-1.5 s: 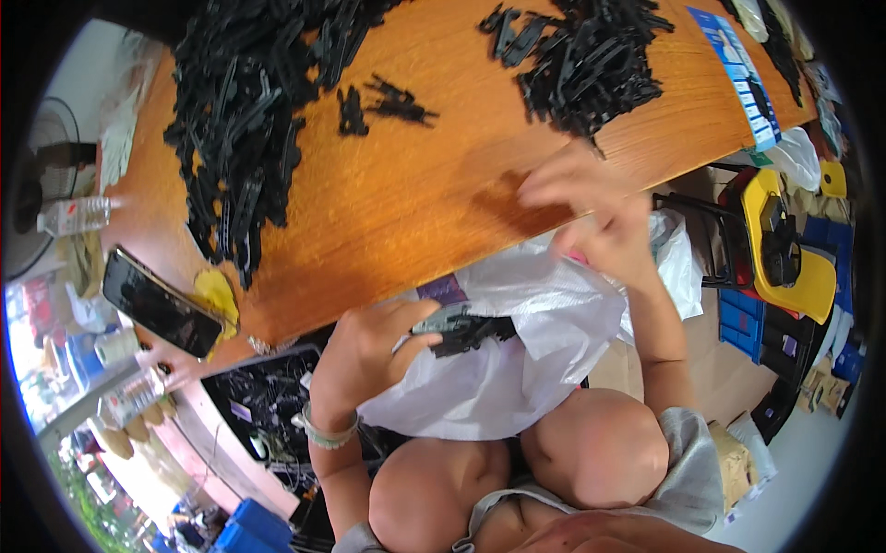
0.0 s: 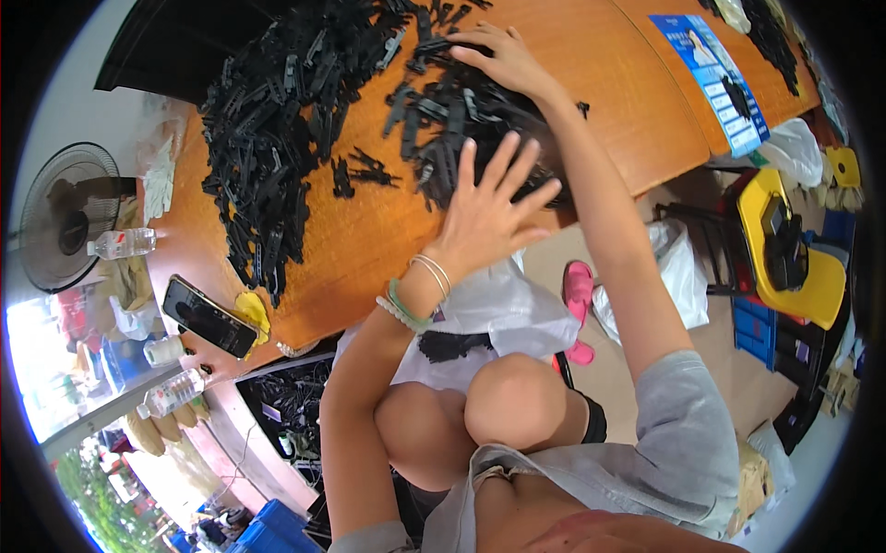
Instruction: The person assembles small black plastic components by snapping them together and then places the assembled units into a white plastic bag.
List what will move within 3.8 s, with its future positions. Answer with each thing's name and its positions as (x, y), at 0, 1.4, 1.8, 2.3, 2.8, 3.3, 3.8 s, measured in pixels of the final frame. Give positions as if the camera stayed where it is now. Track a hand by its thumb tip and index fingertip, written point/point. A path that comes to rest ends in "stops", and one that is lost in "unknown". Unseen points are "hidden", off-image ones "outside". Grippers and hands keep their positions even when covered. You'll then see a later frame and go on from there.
pile of small black plastic clips: (478, 131) (412, 178) (431, 214) stops
small black forked clip: hidden (578, 123) (580, 115) (582, 107) (489, 142) (414, 310) (438, 330)
small black forked clip: hidden (470, 0) (466, 20) (481, 49) (500, 91) (522, 150) (522, 150)
long curved black plastic shell: hidden hidden hidden (359, 71) (384, 152) (426, 283) (437, 317)
left hand: (540, 232)/(554, 184) (467, 248)/(455, 202) (470, 266)/(452, 214) (346, 68)/(339, 55) (324, 85)/(319, 80) (421, 294)/(428, 283) (444, 335)/(432, 304)
right hand: (452, 51)/(448, 33) (385, 90)/(391, 85) (484, 18)/(467, 0) (598, 103)/(585, 77) (534, 129)/(521, 99) (444, 308)/(436, 292) (451, 318)/(442, 291)

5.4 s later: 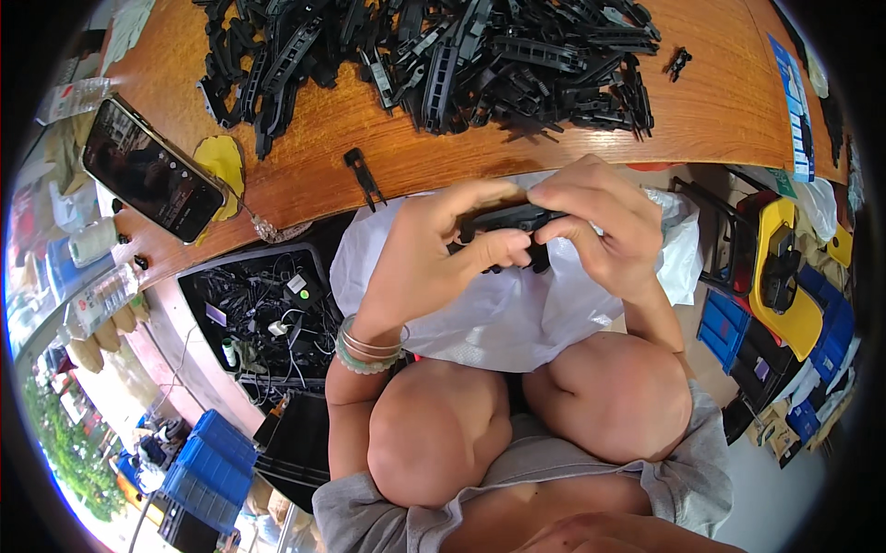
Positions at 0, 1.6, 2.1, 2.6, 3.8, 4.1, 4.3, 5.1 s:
small black forked clip: (537, 221) hidden hidden hidden (591, 211) (597, 209) (601, 211) hidden
long curved black plastic shell: (501, 221) (554, 242) (560, 237) (560, 232) (551, 218) (553, 219) (553, 218) (594, 252)
left hand: (525, 232)/(521, 190) (556, 253)/(561, 211) (563, 260)/(574, 214) (563, 257)/(563, 205) (558, 243)/(548, 212) (559, 245)/(551, 209) (562, 235)/(558, 198) (576, 271)/(588, 218)
right hand: (536, 220)/(538, 186) (557, 277)/(536, 184) (598, 252)/(545, 203) (591, 261)/(537, 184) (589, 211)/(547, 192) (587, 206)/(557, 191) (578, 210)/(557, 183) (621, 307)/(571, 211)

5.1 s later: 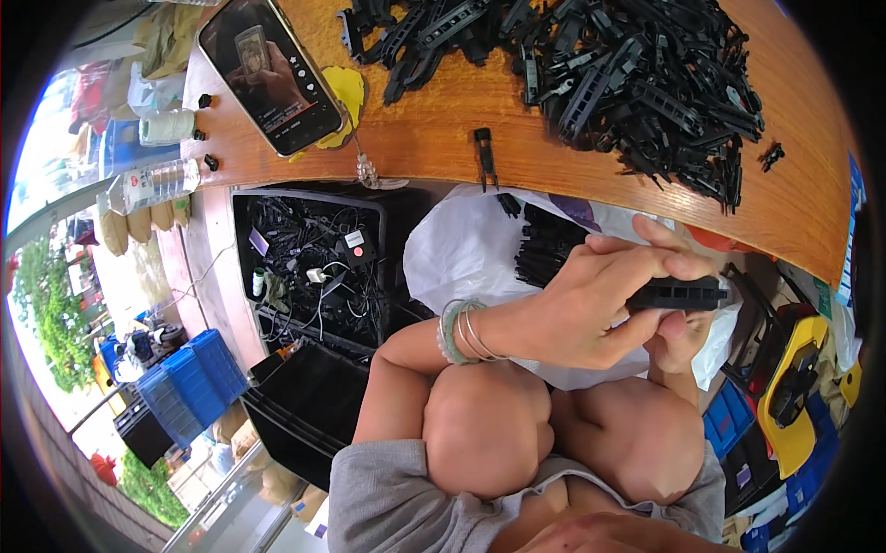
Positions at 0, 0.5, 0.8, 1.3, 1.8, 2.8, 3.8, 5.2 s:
small black forked clip: (771, 155) (771, 155) (771, 155) (771, 155) (771, 155) (771, 155) (767, 154) (649, 255)
small black forked clip: (486, 156) (486, 156) (487, 147) (651, 200) (644, 254) (654, 258) hidden hidden
long curved black plastic shell: hidden hidden (440, 4) (542, 132) (621, 212) (631, 249) hidden hidden
long curved black plastic shell: hidden hidden hidden hidden hidden hidden (565, 102) (633, 230)
left hand: (646, 307)/(674, 262) (438, 129)/(439, 120) (445, 17)/(437, 2) (537, 127)/(529, 105) (597, 189)/(619, 178) (613, 262)/(631, 227) (566, 96)/(553, 99) (620, 251)/(636, 202)
right hand: (681, 347)/(667, 250) (566, 285)/(565, 239) (498, 192)/(486, 155) (633, 206)/(636, 178) (637, 253)/(637, 232) (630, 257)/(652, 226) (780, 162)/(784, 155) (657, 238)/(680, 200)

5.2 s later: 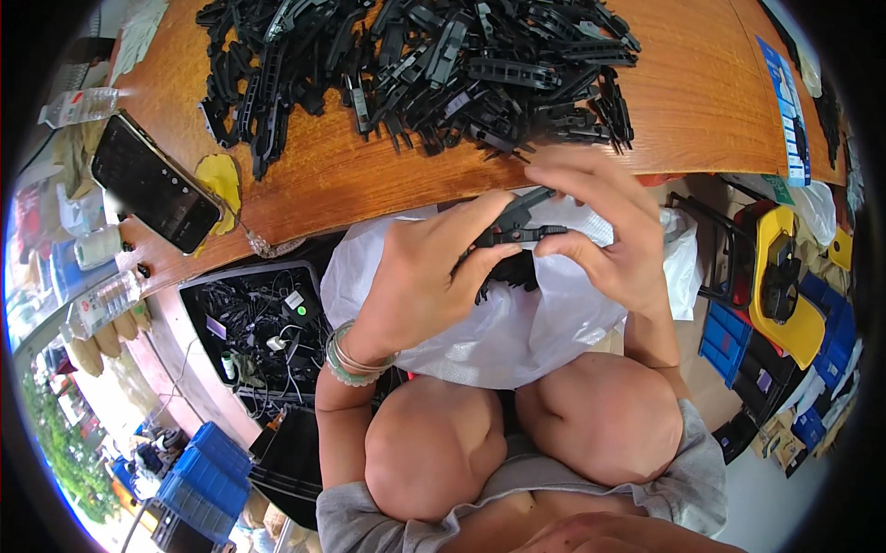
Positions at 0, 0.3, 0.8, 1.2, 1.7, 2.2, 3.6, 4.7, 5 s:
long curved black plastic shell: hidden hidden (446, 48) (391, 57) (497, 158) (525, 184) (493, 269) hidden hidden
small black forked clip: hidden hidden hidden (620, 120) (629, 103) (551, 206) (516, 259) hidden hidden
long curved black plastic shell: hidden hidden hidden hidden hidden hidden hidden (314, 99) (510, 132)
small black forked clip: hidden hidden hidden hidden hidden hidden hidden (669, 82) (523, 211)
left hand: (507, 240)/(503, 186) (512, 250)/(510, 198) (449, 66)/(433, 52) (407, 80)/(384, 66) (471, 162)/(471, 154) (511, 179)/(522, 166) (410, 145)/(401, 106) (292, 79)/(289, 78) (466, 129)/(472, 120)
right hand: (540, 213)/(547, 166) (535, 229)/(545, 193) (563, 176)/(562, 163) (649, 131)/(649, 118) (634, 116)/(644, 88) (548, 212)/(545, 185) (526, 247)/(523, 221) (666, 94)/(665, 73) (549, 205)/(553, 181)

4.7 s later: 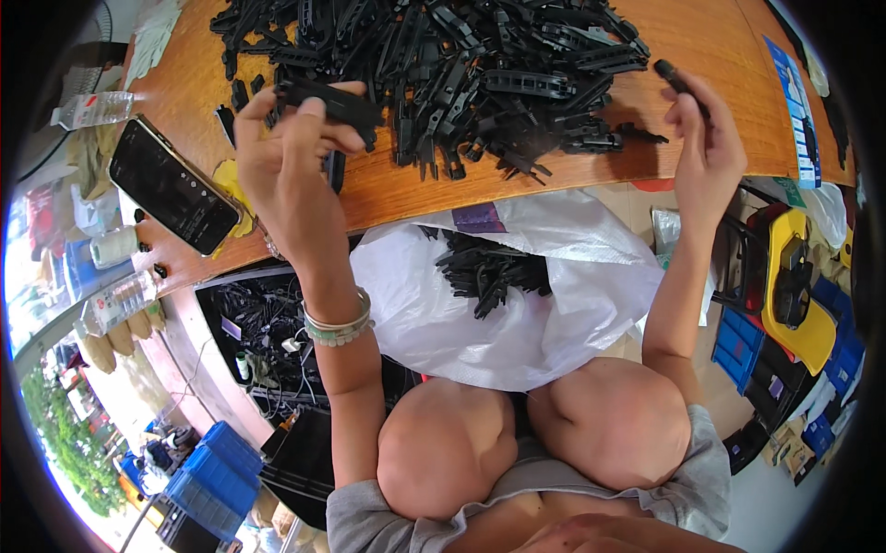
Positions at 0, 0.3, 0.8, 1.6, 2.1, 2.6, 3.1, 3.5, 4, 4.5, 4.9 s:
long curved black plastic shell: (332, 105) (523, 138) (542, 182) hidden hidden hidden hidden hidden hidden hidden hidden
small black forked clip: (678, 86) (535, 214) (556, 205) hidden hidden hidden hidden hidden hidden hidden hidden
long curved black plastic shell: hidden hidden hidden hidden (323, 156) (528, 198) (533, 213) (513, 239) hidden hidden hidden
small black forked clip: (641, 134) (641, 134) (641, 134) (641, 134) (648, 117) (541, 217) (555, 222) (546, 233) hidden hidden hidden
long curved black plastic shell: hidden hidden hidden hidden hidden hidden hidden hidden hidden (387, 34) (524, 183)
small black forked clip: hidden hidden hidden hidden hidden hidden hidden hidden (555, 166) (552, 175) (550, 202)
left hand: (311, 86)/(308, 85) (480, 135)/(486, 126) (534, 214)/(531, 165) (377, 174)/(367, 165) (312, 160)/(310, 134) (541, 234)/(540, 176) (527, 235)/(531, 187) (516, 257)/(518, 206) (362, 87)/(337, 82) (396, 33)/(375, 13) (522, 204)/(523, 172)
right hand: (675, 98)/(674, 77) (561, 209)/(564, 186) (559, 200)/(574, 150) (587, 204)/(587, 182) (650, 133)/(653, 129) (553, 215)/(561, 195) (547, 227)/(557, 183) (542, 240)/(546, 201) (545, 173)/(552, 152) (553, 187)/(561, 168) (547, 202)/(551, 183)

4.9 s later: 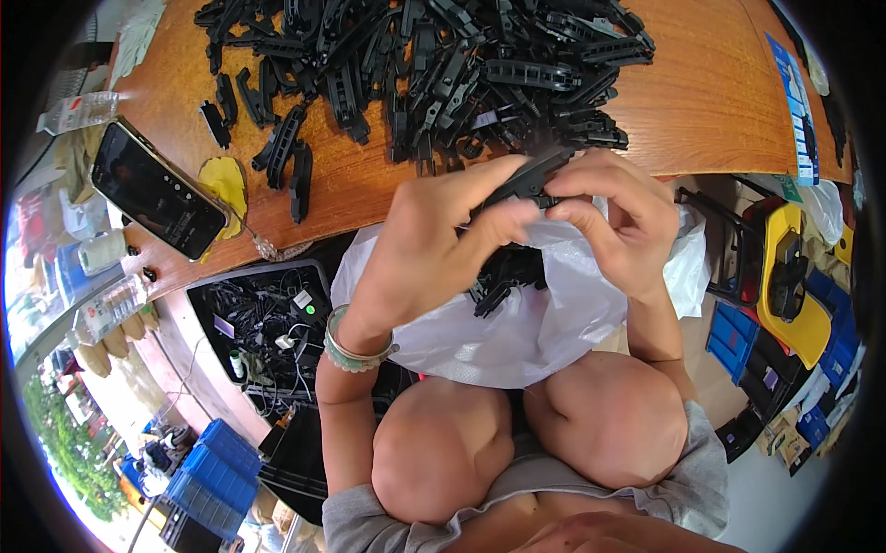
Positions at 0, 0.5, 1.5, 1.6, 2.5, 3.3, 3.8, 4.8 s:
long curved black plastic shell: (523, 180) (527, 208) (537, 207) (537, 209) (514, 262) hidden hidden hidden
small black forked clip: (551, 200) (552, 220) (561, 213) (561, 215) hidden hidden hidden hidden
long curved black plastic shell: hidden hidden hidden hidden hidden (470, 88) (552, 158) (549, 218)
small black forked clip: hidden hidden hidden hidden hidden (594, 121) (569, 186) (578, 220)
left hand: (522, 202)/(522, 168) (521, 235)/(523, 183) (530, 237)/(530, 193) (531, 237)/(531, 193) (520, 140)/(517, 105) (438, 89)/(446, 92) (530, 157)/(534, 139) (537, 203)/(542, 173)
right hand: (548, 200)/(553, 181) (538, 228)/(545, 172) (544, 227)/(554, 187) (544, 228)/(555, 188) (560, 270)/(559, 228) (585, 122)/(589, 104) (569, 192)/(574, 174) (578, 228)/(581, 194)

